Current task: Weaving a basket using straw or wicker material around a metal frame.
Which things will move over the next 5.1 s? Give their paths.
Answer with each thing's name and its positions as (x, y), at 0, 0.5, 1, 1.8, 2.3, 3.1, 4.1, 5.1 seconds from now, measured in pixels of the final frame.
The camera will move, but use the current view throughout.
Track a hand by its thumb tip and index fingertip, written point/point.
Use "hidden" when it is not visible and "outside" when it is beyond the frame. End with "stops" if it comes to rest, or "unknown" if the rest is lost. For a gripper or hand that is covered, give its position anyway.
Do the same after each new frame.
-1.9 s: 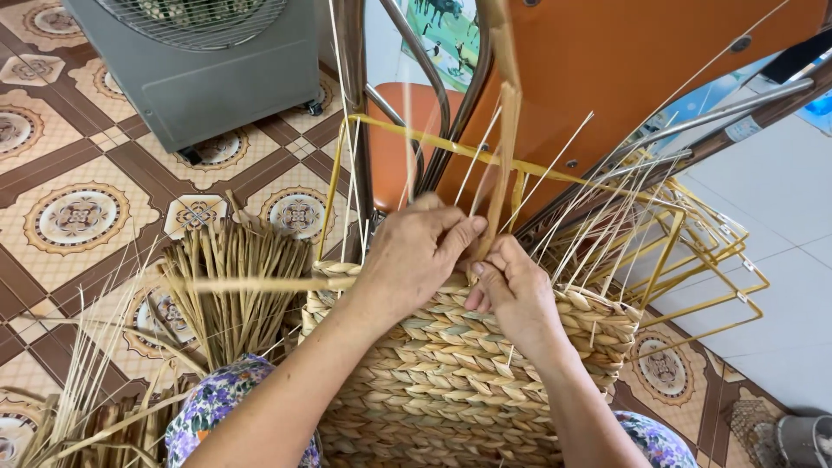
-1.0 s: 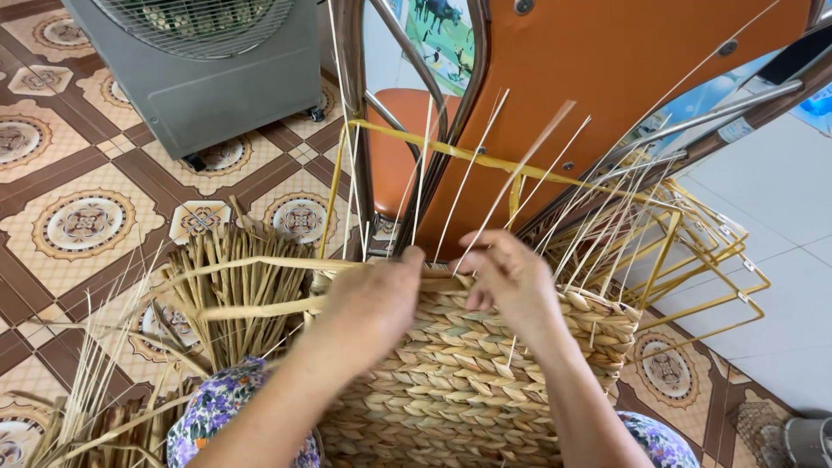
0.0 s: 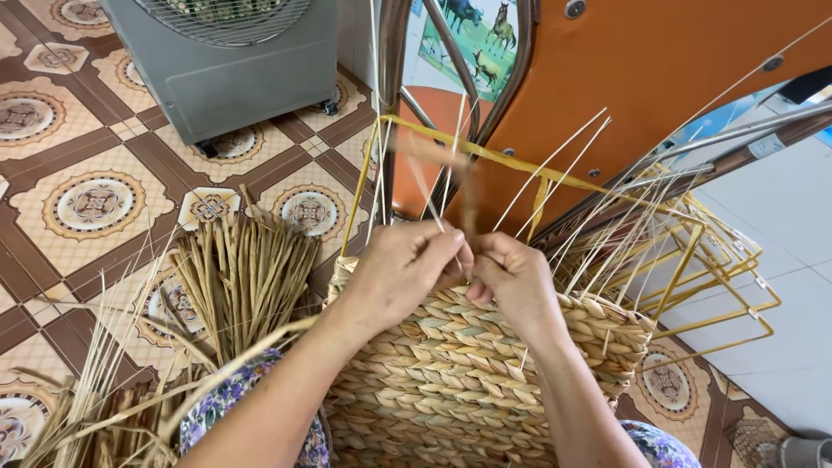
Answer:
flat tan straw strand: (465, 189) (239, 368) (215, 317) (399, 173) (191, 287) (404, 143) (233, 380) (479, 97)
flat tan straw strand: (247, 358) (225, 260) (240, 241) (253, 276) (253, 280) (219, 364) (243, 267) hidden
left hand: (455, 240)/(461, 265) (381, 262)/(386, 257) (390, 284)/(399, 281) (451, 281)/(452, 273) (398, 303)/(386, 261) (415, 248)/(410, 256) (376, 297)/(398, 253) (391, 249)/(377, 261)
right hand: (477, 261)/(463, 252) (452, 263)/(455, 258) (449, 278)/(443, 252) (448, 268)/(432, 254) (431, 256)/(428, 250) (436, 263)/(433, 254) (423, 259)/(416, 246) (423, 251)/(423, 238)

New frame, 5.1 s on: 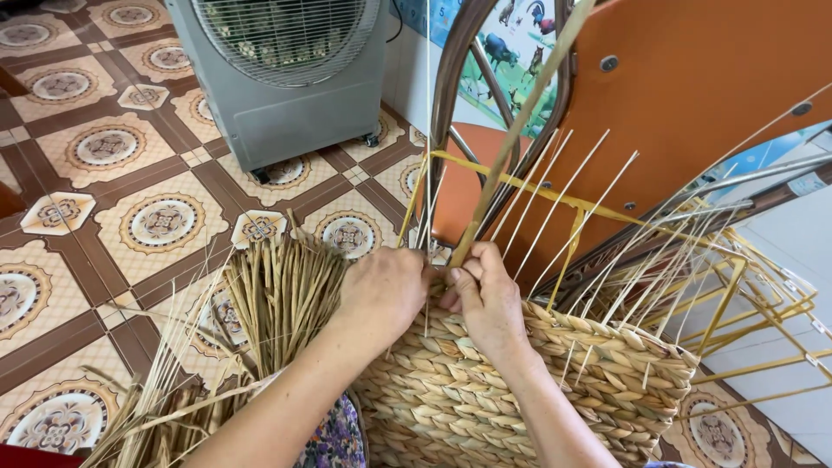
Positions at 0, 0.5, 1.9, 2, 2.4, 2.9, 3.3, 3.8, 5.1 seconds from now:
flat tan straw strand: (517, 130) (282, 198) (194, 284) (195, 292) (172, 339) (165, 349) (305, 253) (426, 170) (377, 190)
flat tan straw strand: hidden hidden (450, 216) (479, 179) (339, 240) (280, 279) (390, 264) hidden (339, 302)
left hand: (427, 267)/(414, 278) (426, 269)/(414, 249) (417, 258)/(417, 257) (425, 270)/(418, 264) (396, 269)/(379, 245) (389, 309)/(401, 263) (393, 259)/(380, 245) (391, 260)/(387, 262) (331, 222)/(346, 226)
right hand: (458, 271)/(458, 258) (443, 277)/(427, 270) (441, 267)/(442, 253) (447, 263)/(445, 250) (422, 271)/(410, 255) (425, 263)/(421, 245) (398, 273)/(397, 259) (418, 251)/(431, 234) (422, 232)/(415, 224)

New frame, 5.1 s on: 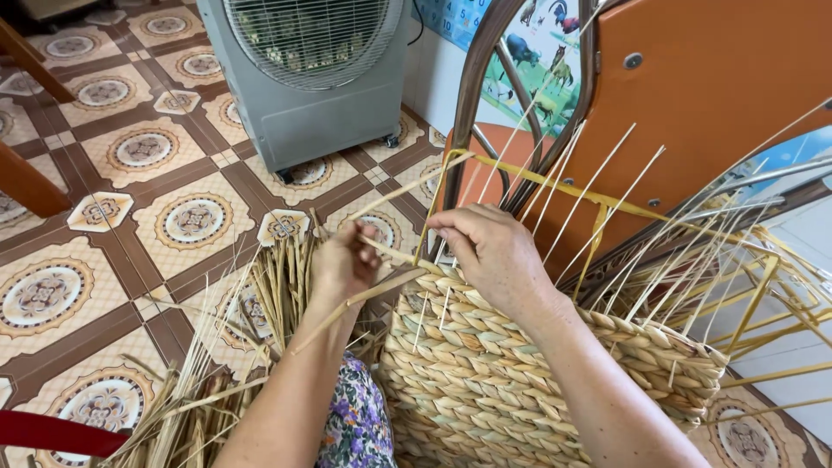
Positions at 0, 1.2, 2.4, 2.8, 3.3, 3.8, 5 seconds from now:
woven straw basket on yellow metal frame: (543, 371) (546, 372) (541, 378) (544, 383) (546, 378) (543, 376) (509, 372)
flat tan straw strand: (397, 192) (281, 128) (452, 276) (596, 296) (498, 222) (534, 315) (479, 308)
flat tan straw strand: (358, 302) (340, 248) hidden (440, 325) (449, 313) stops
left hand: (351, 223)/(366, 228) (400, 256)/(403, 255) (407, 262)/(418, 239) (416, 275)/(427, 263) (431, 255)/(430, 256) (437, 250)/(441, 250) outside
right hand: (442, 233)/(435, 225) (402, 237)/(404, 237) (431, 277)/(430, 273) (453, 298)/(443, 274) (435, 282)/(433, 269) (487, 293)/(501, 294) (540, 341)/(538, 322)

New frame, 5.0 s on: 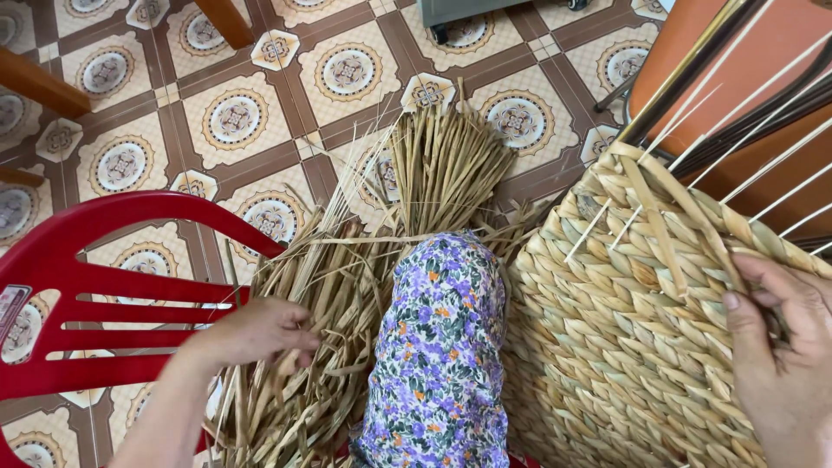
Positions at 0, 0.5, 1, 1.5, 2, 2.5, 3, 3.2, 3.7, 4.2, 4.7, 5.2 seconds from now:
woven straw basket on yellow metal frame: (670, 319) (732, 343) (732, 343) (732, 343) (732, 343) (729, 342) (728, 333) (735, 336) (729, 337) (719, 334) stops
flat tan straw strand: (709, 234) (819, 254) outside outside outside outside outside outside outside outside outside hidden
long folded straw strand: hidden (747, 311) (737, 383) (723, 362) (796, 416) outside outside outside outside outside (682, 180) (779, 241)
left hand: (322, 335)/(309, 343) (634, 359)/(611, 353) (761, 285)/(778, 280) (796, 340)/(819, 302) (798, 433)/outside (629, 160)/(628, 138) (607, 170)/(605, 162) (604, 178)/(612, 171) (641, 133)/(642, 113) (636, 147)/(635, 151) (663, 164)/(665, 168) (676, 150)/(677, 111)
right hand: (735, 296)/(744, 271) (807, 328)/(788, 285) (757, 344)/(751, 333) (760, 329)/(749, 315) (805, 361)/(814, 333) outside (651, 172)/(657, 158) (644, 176)/(648, 152) (636, 227)/(617, 201) (656, 168)/(652, 148) (710, 198)/(725, 182) (603, 263)/(683, 211)

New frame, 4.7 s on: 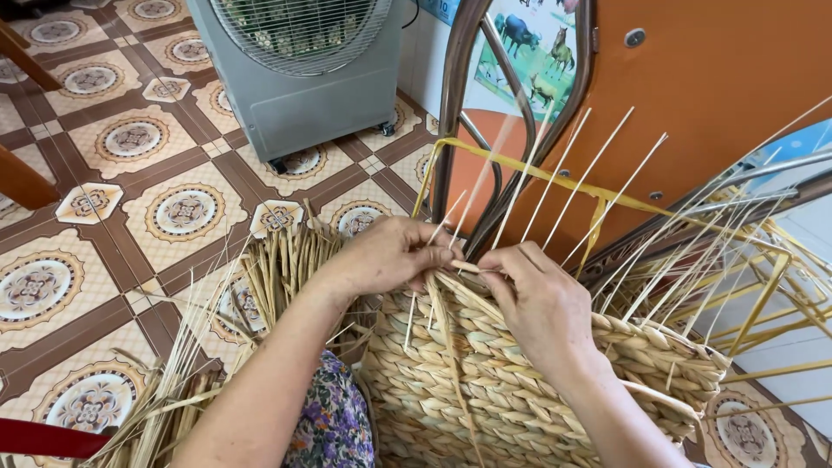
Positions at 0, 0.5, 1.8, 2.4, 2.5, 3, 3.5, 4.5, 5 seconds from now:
woven straw basket on yellow metal frame: (536, 371) (533, 374) (534, 377) (532, 376) (532, 375) (529, 380) (535, 378) (517, 371) (530, 360)
flat tan straw strand: (637, 387) hidden (512, 334) (512, 334) (509, 329) (495, 304) (494, 316) (542, 317) (578, 316)
long folded straw strand: (465, 268) (530, 297) (648, 310) (614, 221) (632, 231) (577, 253) (549, 240) (525, 322) (563, 315)
left hand: (452, 259)/(457, 260) (453, 250)/(447, 224) (461, 267)/(464, 266) (448, 251)/(453, 231) (465, 259)/(466, 240) (483, 276)/(472, 268) (485, 269)/(477, 272) (301, 297)/(308, 288) (151, 467)/outside
right hand: (481, 278)/(488, 265) (438, 340)/(477, 288) (554, 292)/(538, 260) (531, 312)/(538, 296) (502, 327)/(524, 307) (515, 294)/(509, 273) (495, 303)/(498, 292) (574, 379)/(576, 344) (615, 419)/(608, 406)

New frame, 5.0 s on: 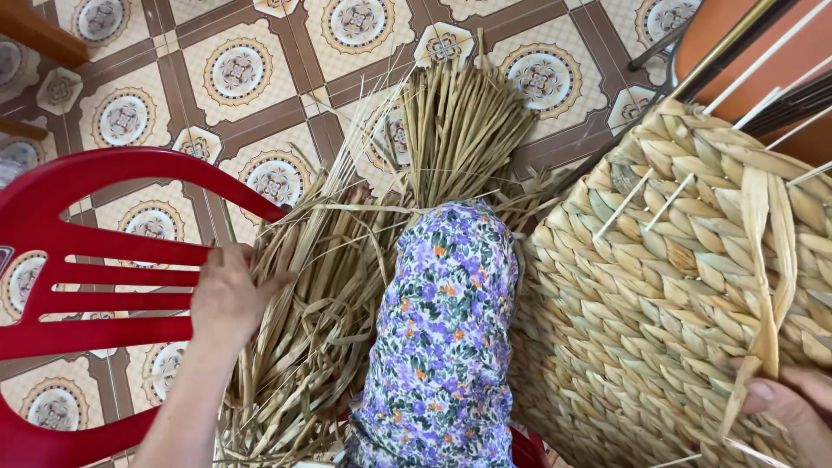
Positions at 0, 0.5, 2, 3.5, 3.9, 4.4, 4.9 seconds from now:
flat tan straw strand: (783, 254) (775, 244) (748, 239) (751, 231) (740, 241) (767, 240) (767, 240)
long folded straw strand: (757, 247) (744, 238) (717, 237) (718, 235) (710, 237) (737, 237) (737, 237)
long thin pale stick: hidden (152, 124) (446, 157) stops
wide pale straw strand: hidden hidden hidden hidden (244, 267) (530, 322) (753, 450)
left hand: (291, 274)/(248, 265) (159, 157)/(197, 163) (318, 249)/(314, 254) (269, 240)/(230, 237) (260, 265)/(258, 275) (476, 240)/(499, 258) (302, 274)/(277, 268)
right hand: (776, 383)/(769, 366) (793, 360)/(782, 333) (761, 348)/(754, 322) (760, 346)/(754, 320) (767, 353)/(759, 322) outside/(645, 454) outside

